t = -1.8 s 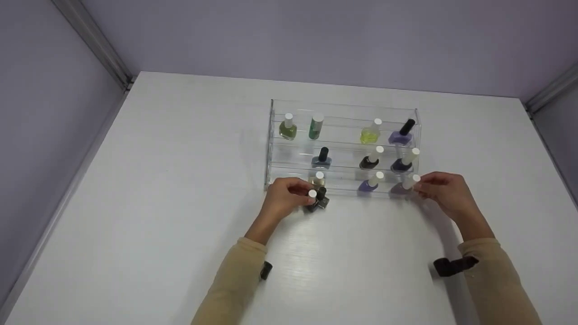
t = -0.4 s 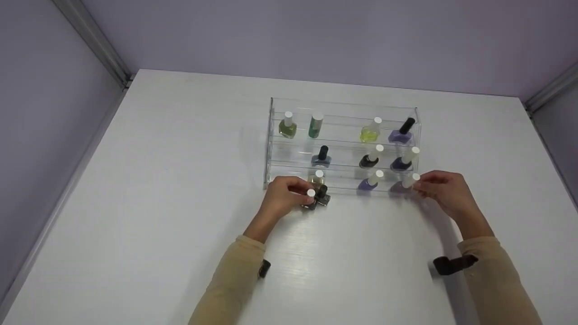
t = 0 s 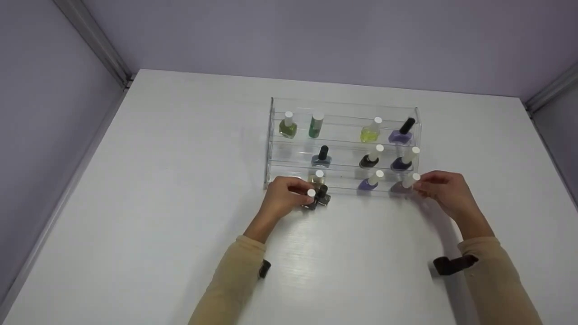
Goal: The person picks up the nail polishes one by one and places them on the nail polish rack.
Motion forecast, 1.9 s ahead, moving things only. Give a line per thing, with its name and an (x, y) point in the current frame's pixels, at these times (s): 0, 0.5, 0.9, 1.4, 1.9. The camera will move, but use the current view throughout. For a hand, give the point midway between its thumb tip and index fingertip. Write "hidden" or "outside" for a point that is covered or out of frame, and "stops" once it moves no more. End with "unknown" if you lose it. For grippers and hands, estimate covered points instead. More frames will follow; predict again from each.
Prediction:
dark nail polish bottle with white cap: (310, 200) (308, 201) (305, 198) (301, 193) (298, 189)
left hand: (313, 194) (312, 193) (308, 192) (303, 187) (300, 183)

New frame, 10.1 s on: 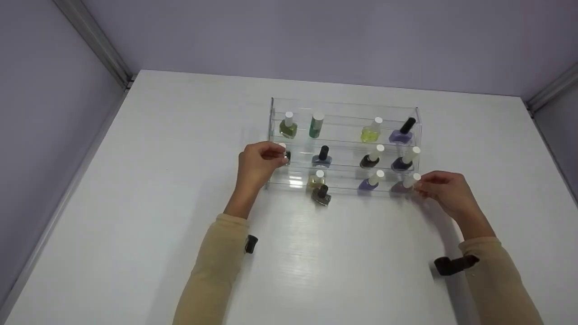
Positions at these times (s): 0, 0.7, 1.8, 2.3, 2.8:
left hand: (286, 154) (296, 167) (313, 184) (321, 188) (323, 189)

